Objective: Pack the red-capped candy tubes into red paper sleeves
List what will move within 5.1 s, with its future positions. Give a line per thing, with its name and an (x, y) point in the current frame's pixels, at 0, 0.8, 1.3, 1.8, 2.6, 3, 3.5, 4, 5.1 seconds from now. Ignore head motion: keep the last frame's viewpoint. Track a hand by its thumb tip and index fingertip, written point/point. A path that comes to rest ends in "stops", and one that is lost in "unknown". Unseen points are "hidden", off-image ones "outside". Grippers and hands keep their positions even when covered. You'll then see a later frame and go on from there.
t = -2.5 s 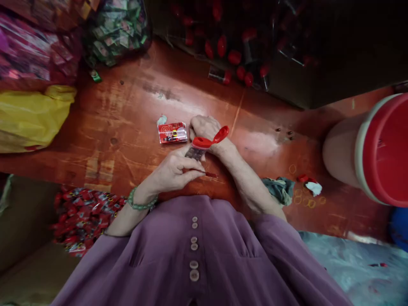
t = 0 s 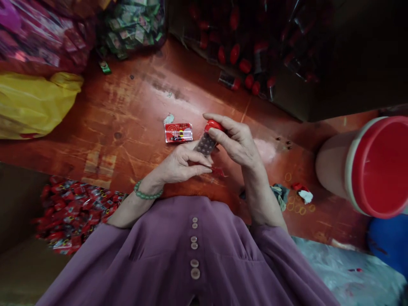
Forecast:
red-capped candy tube: (208, 139) (209, 144) (208, 151) (221, 159) (234, 167) (224, 166) (226, 169) (226, 168) (219, 165)
red printed sleeve: (215, 172) (213, 174) (204, 180) (210, 167) (205, 158) (204, 157) (203, 157) (204, 157) (206, 163)
left hand: (212, 171)/(212, 171) (210, 174)/(208, 177) (208, 178)/(211, 180) (209, 165)/(211, 167) (200, 160)/(204, 161) (197, 159)/(205, 160) (197, 160)/(205, 161) (198, 160)/(203, 162) (209, 169)/(208, 164)
right hand: (210, 131)/(201, 117) (203, 163)/(202, 121) (199, 160)/(201, 135) (210, 171)/(215, 145) (236, 158)/(233, 146) (223, 162)/(220, 153) (222, 164)/(214, 149) (222, 162)/(213, 151) (213, 154)/(209, 154)

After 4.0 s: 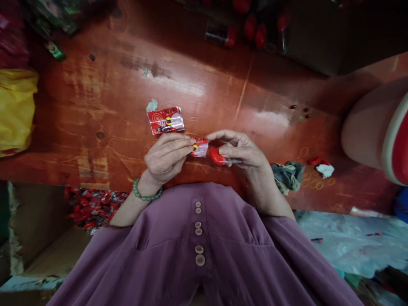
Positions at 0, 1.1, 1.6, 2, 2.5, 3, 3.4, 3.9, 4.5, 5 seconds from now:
red-capped candy tube: (223, 157) (216, 154) (204, 144) (190, 139) (193, 137) (193, 137) (188, 131) (187, 133) (180, 129) (176, 131)
red printed sleeve: (196, 147) (202, 152) (183, 132) (156, 123) (160, 117) (161, 122) (158, 111) (157, 111) stops
left hand: (190, 152)/(197, 152) (207, 158)/(205, 153) (188, 145)/(192, 141) (178, 129)/(179, 133) (182, 131)/(191, 130) (182, 132)/(189, 123) (176, 120)/(182, 117) (174, 121)/(183, 119) (163, 119)/(174, 123) (157, 123)/(168, 127)
right hand: (217, 152)/(207, 139) (206, 143)/(204, 142) (209, 135)/(199, 136) (192, 147)/(188, 134) (195, 146)/(195, 134) (193, 146)/(192, 139) (191, 140)/(193, 131) (188, 142)/(191, 133) (181, 142)/(185, 131) (180, 140)/(185, 134)

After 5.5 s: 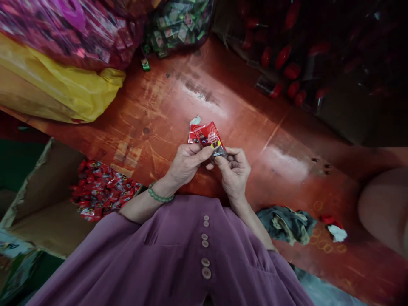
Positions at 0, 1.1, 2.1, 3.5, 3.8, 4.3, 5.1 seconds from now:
red-capped candy tube: (269, 88) (269, 88) hidden (240, 154) (229, 157) (225, 165) (224, 165)
red printed sleeve: hidden hidden (206, 140) (210, 149) (210, 154) (204, 162) (193, 173)
right hand: (214, 157)/(219, 152) (208, 148)/(205, 137) (258, 94)/(257, 80) (243, 162)/(244, 149) (235, 165)/(224, 154) (225, 168)/(216, 161) (221, 169)/(214, 153)

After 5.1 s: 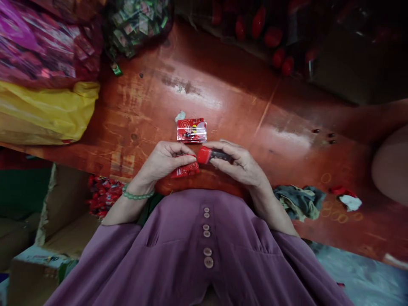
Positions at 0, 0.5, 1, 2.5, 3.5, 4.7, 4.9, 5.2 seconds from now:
red-capped candy tube: (213, 156) (222, 152) (219, 152) (220, 162) (219, 172) (232, 164) (235, 173) (229, 179)
red printed sleeve: (186, 170) (198, 151) (199, 159) (195, 162) (196, 155) (215, 147) (216, 158) (212, 164)
left hand: (198, 158)/(194, 157) (199, 149)/(199, 151) (203, 158)/(203, 159) (207, 170)/(209, 162) (211, 166)/(206, 162) (226, 162)/(224, 152) (228, 168)/(222, 171) (222, 176)/(219, 176)
right hand: (211, 161)/(202, 147) (208, 160)/(215, 151) (206, 155)/(215, 151) (213, 168)/(209, 163) (211, 171)/(209, 158) (219, 166)/(219, 157) (218, 175)/(224, 155) (209, 186)/(215, 169)

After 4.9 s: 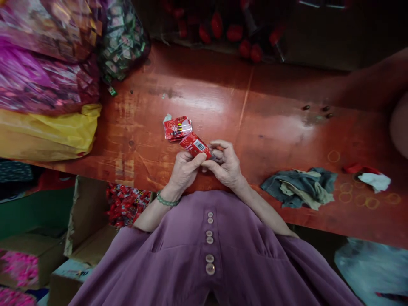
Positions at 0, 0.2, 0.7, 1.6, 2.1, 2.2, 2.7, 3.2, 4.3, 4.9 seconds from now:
red-capped candy tube: (211, 156) (205, 161) hidden hidden hidden hidden hidden hidden hidden hidden
red-capped candy tube: hidden hidden hidden hidden (215, 68) (209, 97) (206, 157) (204, 156) (177, 146) (183, 143)
red printed sleeve: hidden hidden hidden (178, 130) (177, 127) (178, 128) (182, 152) (187, 156) (151, 140) (150, 134)
left hand: (205, 153)/(206, 159) (201, 161)/(204, 165) (121, 201)/(113, 189) (178, 137)/(184, 132) (174, 129)/(176, 130) (172, 132)/(178, 129) (173, 150)/(181, 151) (184, 157)/(190, 152) (158, 142)/(170, 138) (155, 137)/(171, 134)
right hand: (201, 163)/(207, 145) (193, 174)/(200, 159) (184, 140)/(178, 128) (245, 21)/outside (210, 72)/(213, 48) (205, 99)/(206, 80) (203, 149)/(191, 137) (199, 149)/(191, 149) (180, 151)/(169, 137) (187, 153)/(178, 136)

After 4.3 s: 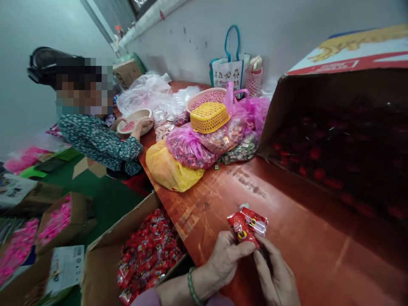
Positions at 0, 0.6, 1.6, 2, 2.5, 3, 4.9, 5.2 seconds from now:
red printed sleeve: (243, 229) (241, 222) (245, 221) (250, 221) (250, 222) (251, 228) hidden hidden
left hand: (254, 241)/(257, 239) (251, 233)/(256, 232) (257, 234)/(252, 228) (261, 234)/(256, 231) (262, 236)/(257, 231) (261, 244)/(258, 242) outside/(279, 300) outside
right hand: (255, 252)/(253, 233) (258, 256)/(256, 233) (257, 254)/(255, 230) (259, 254)/(260, 230) (259, 254)/(259, 230) (256, 258)/(257, 232) outside outside

